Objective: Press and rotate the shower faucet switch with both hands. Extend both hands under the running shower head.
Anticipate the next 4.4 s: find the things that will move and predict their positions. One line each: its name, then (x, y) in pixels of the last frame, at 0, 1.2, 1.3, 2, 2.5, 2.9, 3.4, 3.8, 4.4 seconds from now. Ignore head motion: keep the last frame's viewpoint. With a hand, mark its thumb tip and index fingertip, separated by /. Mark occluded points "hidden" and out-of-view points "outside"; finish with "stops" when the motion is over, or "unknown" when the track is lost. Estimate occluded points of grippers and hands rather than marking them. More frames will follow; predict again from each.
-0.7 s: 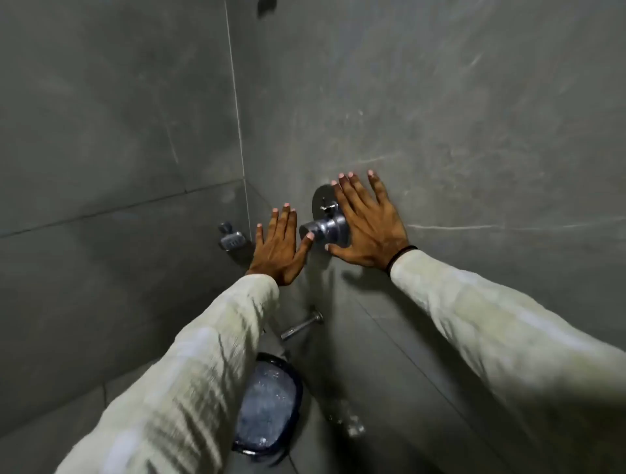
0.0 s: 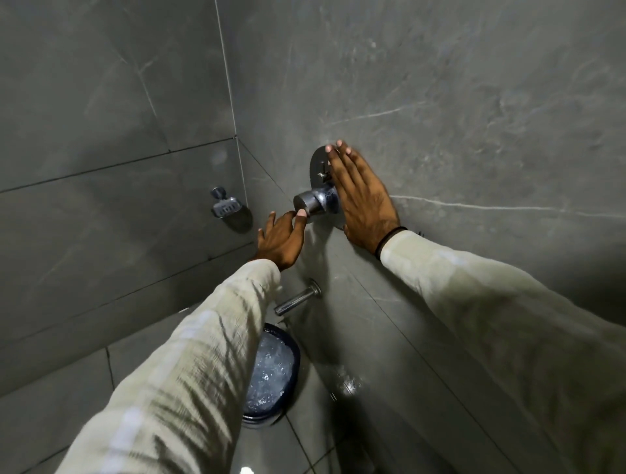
chrome shower faucet handle: (313, 202) (312, 203) (312, 202) (317, 197) (322, 194) (322, 193) (328, 197) (323, 221) (323, 221)
left hand: (300, 210)/(293, 212) (304, 206)/(290, 230) (303, 201)/(290, 224) (321, 180)/(320, 174) (323, 177)/(326, 177) (322, 184)/(325, 180) (319, 200)/(320, 170) (387, 226)/(374, 121) unknown
right hand: (332, 211)/(326, 153) (335, 206)/(327, 152) (335, 207)/(328, 152) (333, 209)/(326, 155) (340, 208)/(325, 159) (340, 209)/(327, 159) (347, 212)/(334, 156) (391, 228)/(442, 83) unknown

